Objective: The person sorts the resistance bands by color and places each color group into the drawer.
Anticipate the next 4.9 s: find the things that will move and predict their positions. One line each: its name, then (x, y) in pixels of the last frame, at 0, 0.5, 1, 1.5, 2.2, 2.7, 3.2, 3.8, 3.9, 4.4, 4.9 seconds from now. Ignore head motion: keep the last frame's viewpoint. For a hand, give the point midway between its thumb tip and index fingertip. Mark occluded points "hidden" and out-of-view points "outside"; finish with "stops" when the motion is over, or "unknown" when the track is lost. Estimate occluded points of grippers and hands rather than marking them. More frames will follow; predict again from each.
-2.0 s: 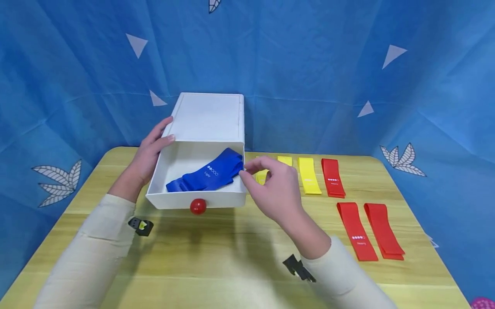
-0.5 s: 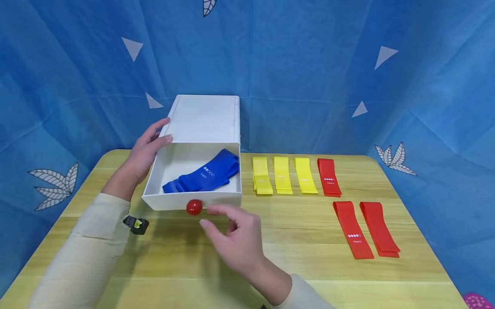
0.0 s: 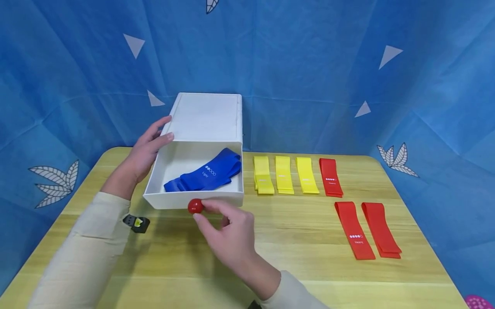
white drawer with red knob: (196, 197) (195, 190) (196, 177) (198, 167) (201, 155) stops
white drawer with red knob: hidden hidden hidden hidden (197, 171) (197, 171) (197, 171) (202, 170) (202, 170) (203, 172) (203, 181)
right hand: (198, 208) (198, 200) (200, 187) (200, 175) (203, 162) (205, 156) (208, 161) (206, 173) (206, 172) (206, 174) (205, 187)

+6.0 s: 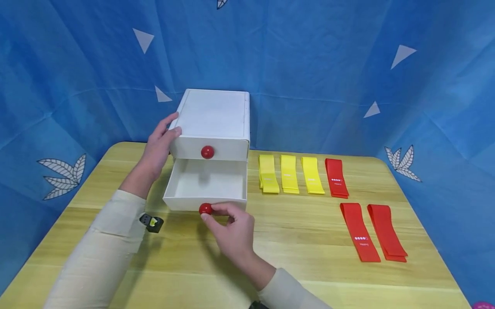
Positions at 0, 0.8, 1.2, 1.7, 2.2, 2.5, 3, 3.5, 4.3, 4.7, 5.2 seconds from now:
right hand: (208, 211) (222, 220) (240, 227) (281, 213) (324, 196) (336, 192) (349, 192) (348, 197) (348, 205) (351, 209) (356, 209)

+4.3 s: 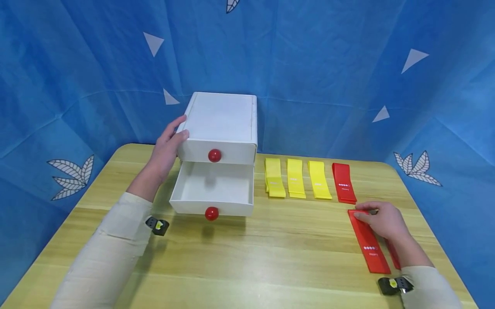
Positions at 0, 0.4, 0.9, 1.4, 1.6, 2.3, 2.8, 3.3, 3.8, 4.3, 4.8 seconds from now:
red resistance band: (368, 241) (371, 245) (369, 243) (356, 223) (353, 214) (330, 183) (294, 165) (251, 161) (208, 173) (204, 185) (212, 189)
right hand: (356, 211) (360, 214) (365, 215) (367, 204) (367, 197) (349, 168) (316, 148) (269, 143) (218, 157) (207, 172) (216, 176)

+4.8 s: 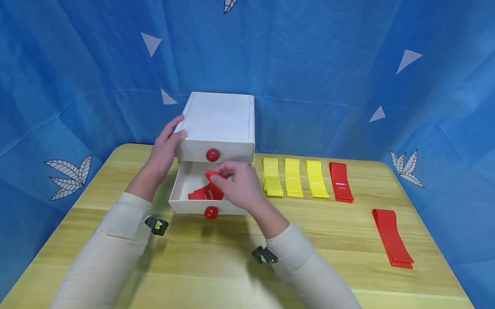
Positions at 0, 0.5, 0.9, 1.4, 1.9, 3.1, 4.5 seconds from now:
red resistance band: (210, 189) (218, 187) stops
red resistance band: (391, 238) (391, 238) (391, 238) (391, 238) (391, 238) (391, 238) (398, 247)
right hand: (214, 176) (230, 173) (241, 172) (270, 175) (323, 173) (373, 197) (387, 216)

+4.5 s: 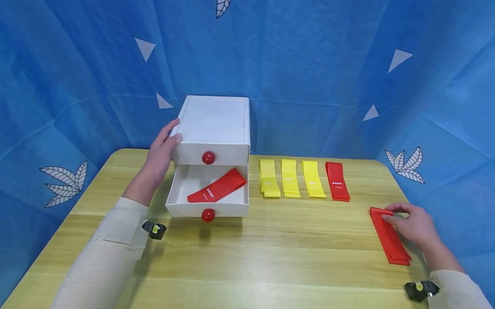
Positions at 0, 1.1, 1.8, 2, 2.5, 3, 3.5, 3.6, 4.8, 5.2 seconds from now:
red resistance band: (390, 236) (379, 215) (366, 196) (357, 192) (331, 176) (307, 166) (272, 163) (265, 163) (195, 184) (207, 184)
right hand: (385, 213) (394, 203) (385, 191) (377, 187) (354, 171) (332, 159) (296, 154) (290, 154) (207, 173) (216, 175)

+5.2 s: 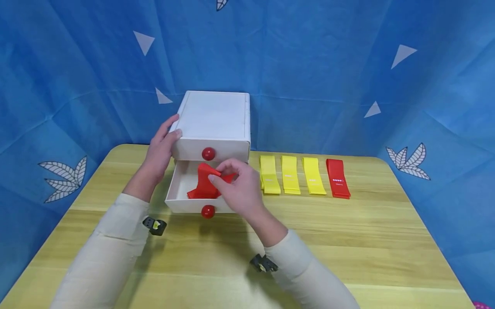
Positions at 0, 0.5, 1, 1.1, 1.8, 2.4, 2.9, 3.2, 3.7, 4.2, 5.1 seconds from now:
red resistance band: (207, 182) (217, 185) (224, 184) stops
right hand: (216, 173) (227, 174) (240, 177) (242, 177) (286, 173) (322, 157) (334, 146) (336, 147) (337, 155) (342, 161) (339, 168)

